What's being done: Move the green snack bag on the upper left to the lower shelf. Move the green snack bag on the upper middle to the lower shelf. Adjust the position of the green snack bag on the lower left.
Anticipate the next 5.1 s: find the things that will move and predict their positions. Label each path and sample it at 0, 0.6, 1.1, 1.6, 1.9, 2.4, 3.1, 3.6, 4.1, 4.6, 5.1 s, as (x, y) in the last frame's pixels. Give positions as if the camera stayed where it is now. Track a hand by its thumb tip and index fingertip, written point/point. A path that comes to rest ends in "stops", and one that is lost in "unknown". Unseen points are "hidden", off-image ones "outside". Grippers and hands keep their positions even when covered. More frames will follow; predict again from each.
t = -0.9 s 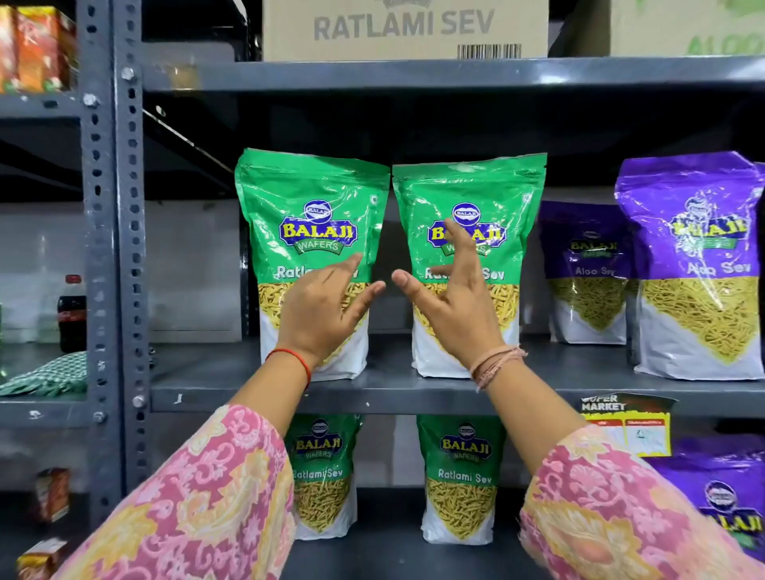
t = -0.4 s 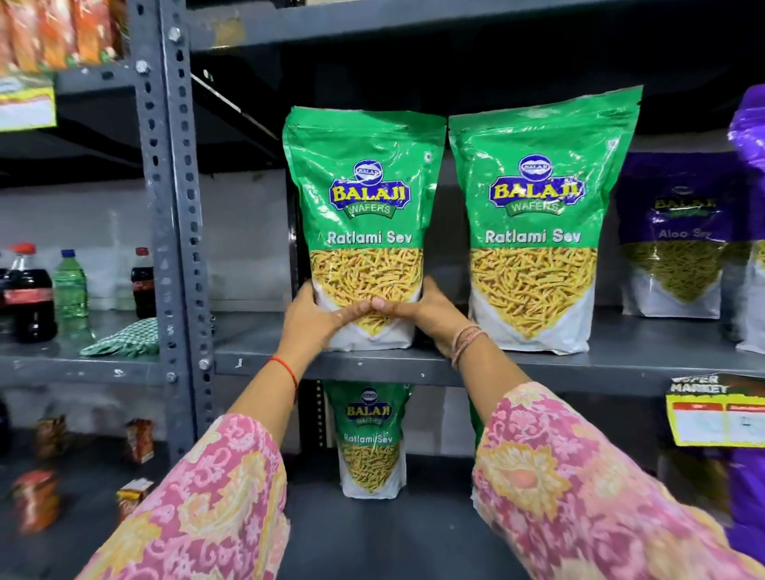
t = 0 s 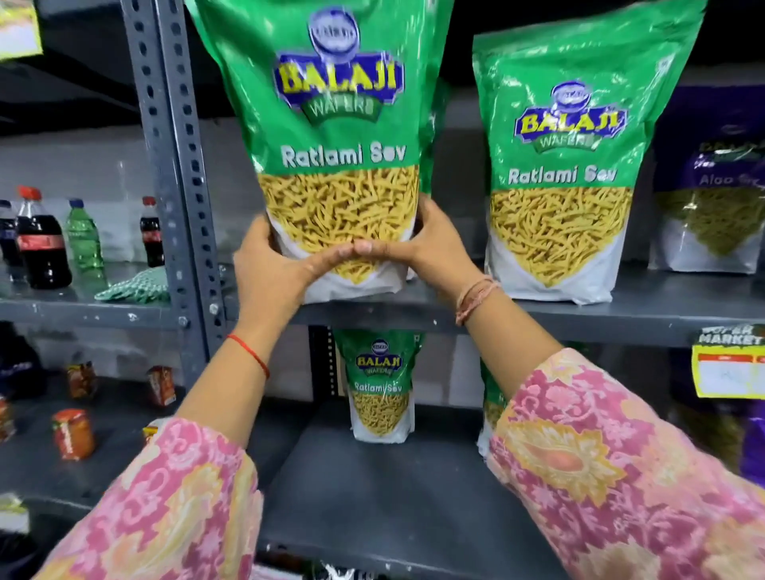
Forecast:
green Balaji Ratlami Sev bag: (341, 132) (389, 430) (391, 408) (397, 412) stops
green Balaji Ratlami Sev bag: (567, 161) (567, 161) (567, 161) (567, 161) (564, 158) (610, 227) (516, 427) stops
green Balaji Ratlami Sev bag: hidden (395, 178) (395, 178) (395, 178) (395, 178) (395, 178) (395, 178) (395, 178) (376, 175) (352, 155) (351, 166)
left hand: (352, 241)/(302, 211) (407, 521)/(367, 471) (400, 477)/(369, 439) (505, 255)/(475, 234) (542, 243)/(534, 223) (605, 382)/(532, 308) (505, 492)/(492, 450) (458, 336)/(443, 329) (362, 256)/(356, 237) (319, 258)/(324, 235) (407, 188)/(384, 158)
right hand: (359, 250)/(384, 205) (404, 523)/(423, 457) (401, 479)/(420, 432) (561, 267)/(617, 236) (557, 242)/(573, 237) (596, 387)/(641, 333) (514, 498)/(543, 466) (472, 342)/(522, 298) (390, 245)/(406, 241) (358, 243)/(390, 222) (470, 213)/(554, 157)

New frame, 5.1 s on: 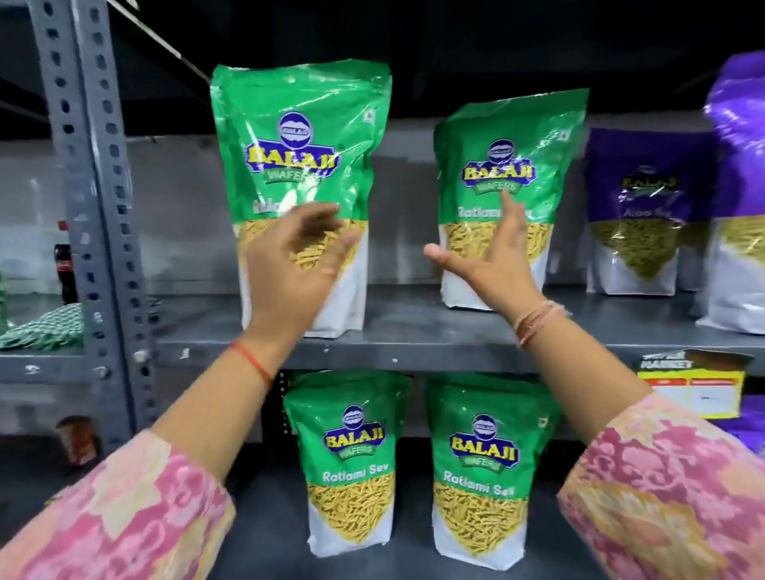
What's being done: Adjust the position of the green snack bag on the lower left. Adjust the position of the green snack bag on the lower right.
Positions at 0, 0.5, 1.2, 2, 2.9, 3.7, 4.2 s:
green Balaji Ratlami Sev bag: (350, 460) (350, 460) (350, 460) (352, 450) (308, 484) stops
green Balaji Ratlami Sev bag: (483, 469) (483, 469) (483, 469) (483, 469) (483, 469) (514, 468) (519, 493)
green Balaji Ratlami Sev bag: (500, 200) (491, 204) (517, 194) (467, 279) hidden hidden hidden
left hand: (362, 228)/(337, 196) (464, 285)/(463, 265) (506, 300)/(469, 251) (340, 526)/(323, 488) outside/(259, 558) (504, 574)/(481, 533) outside/(487, 568)
right hand: (426, 249)/(501, 195) (502, 275)/(503, 260) (554, 288)/(556, 277) (367, 540)/(376, 501) outside/(374, 541) outside/(538, 541) outside/(546, 565)

